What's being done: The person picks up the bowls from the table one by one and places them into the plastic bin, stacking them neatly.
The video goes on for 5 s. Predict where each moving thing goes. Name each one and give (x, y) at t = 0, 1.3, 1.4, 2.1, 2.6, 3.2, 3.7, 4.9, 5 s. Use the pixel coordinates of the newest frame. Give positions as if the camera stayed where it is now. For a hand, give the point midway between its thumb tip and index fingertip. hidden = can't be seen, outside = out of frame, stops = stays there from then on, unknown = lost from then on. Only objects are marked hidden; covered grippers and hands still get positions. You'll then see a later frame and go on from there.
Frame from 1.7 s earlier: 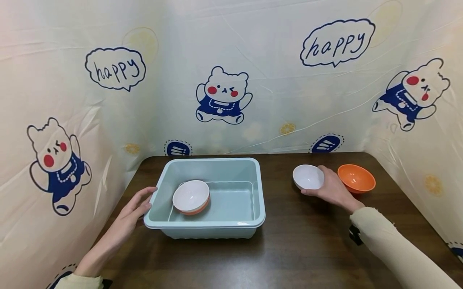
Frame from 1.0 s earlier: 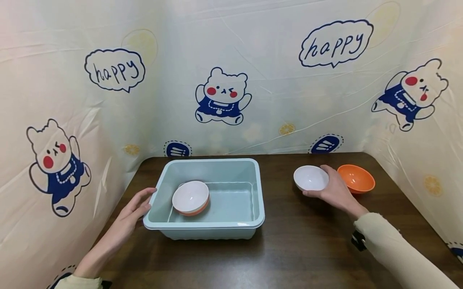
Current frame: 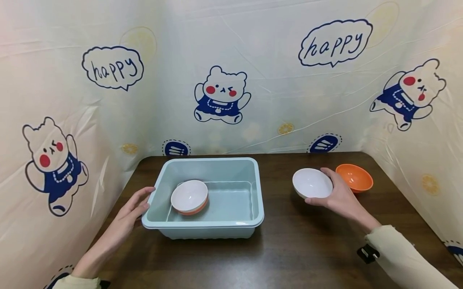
white bowl: (313, 185) (311, 186) (311, 186) (307, 187) (302, 187) (297, 187) (290, 184) (261, 178) (259, 178)
right hand: (308, 183) (305, 184) (305, 185) (300, 185) (297, 186) (291, 186) (284, 183) (256, 178) (253, 177)

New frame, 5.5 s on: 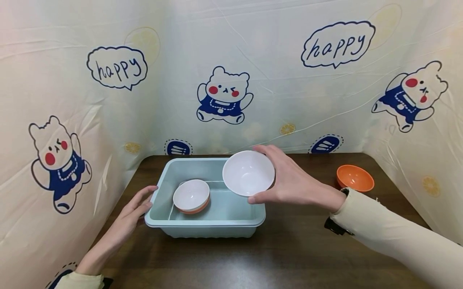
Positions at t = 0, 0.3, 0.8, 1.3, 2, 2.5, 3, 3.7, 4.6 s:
white bowl: (249, 173) (241, 173) (230, 172) (220, 171) (206, 170) (197, 172) (189, 174) (182, 177) (182, 177)
right hand: (243, 172) (236, 172) (224, 171) (213, 170) (200, 170) (191, 171) (184, 172) (177, 174) (178, 175)

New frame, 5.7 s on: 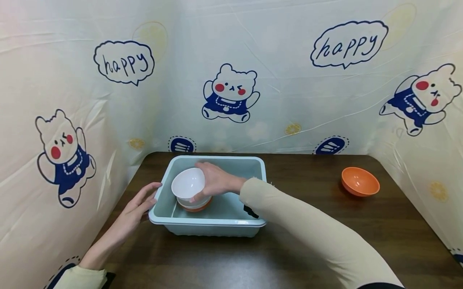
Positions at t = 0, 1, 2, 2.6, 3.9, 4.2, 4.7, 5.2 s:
white bowl: (188, 184) (190, 188) (190, 189) (191, 191) stops
right hand: (184, 182) (186, 188) (186, 188) (188, 188) (186, 186) (189, 190) (198, 195) (211, 198)

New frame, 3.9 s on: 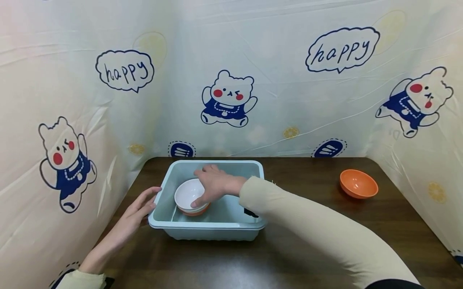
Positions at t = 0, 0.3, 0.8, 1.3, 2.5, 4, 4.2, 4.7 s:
right hand: (185, 189) (188, 194) (196, 198) (209, 200) (237, 210) (265, 224) (271, 223) (284, 220)

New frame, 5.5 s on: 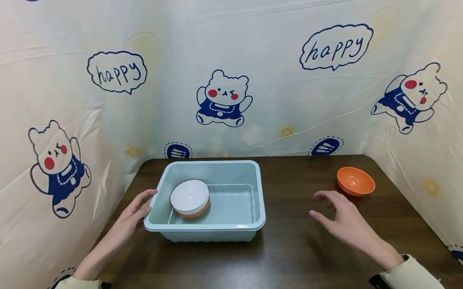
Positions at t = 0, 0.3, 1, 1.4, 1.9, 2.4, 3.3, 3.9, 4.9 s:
right hand: (305, 206) (316, 199) (342, 190) (350, 184) (353, 181) stops

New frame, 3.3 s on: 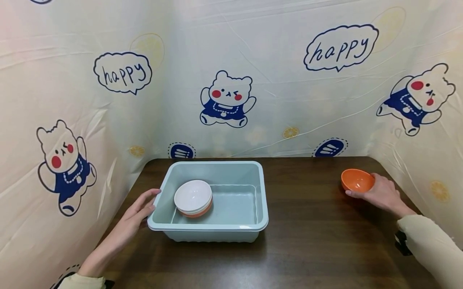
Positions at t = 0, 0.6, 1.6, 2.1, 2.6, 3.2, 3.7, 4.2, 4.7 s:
orange bowl: (359, 183) (358, 183) (359, 184) (359, 185) (357, 187) (355, 189) (350, 188) (345, 190) (340, 192)
right hand: (356, 183) (355, 182) (355, 181) (354, 183) (351, 185) (348, 186) (343, 186) (338, 188) (332, 189)

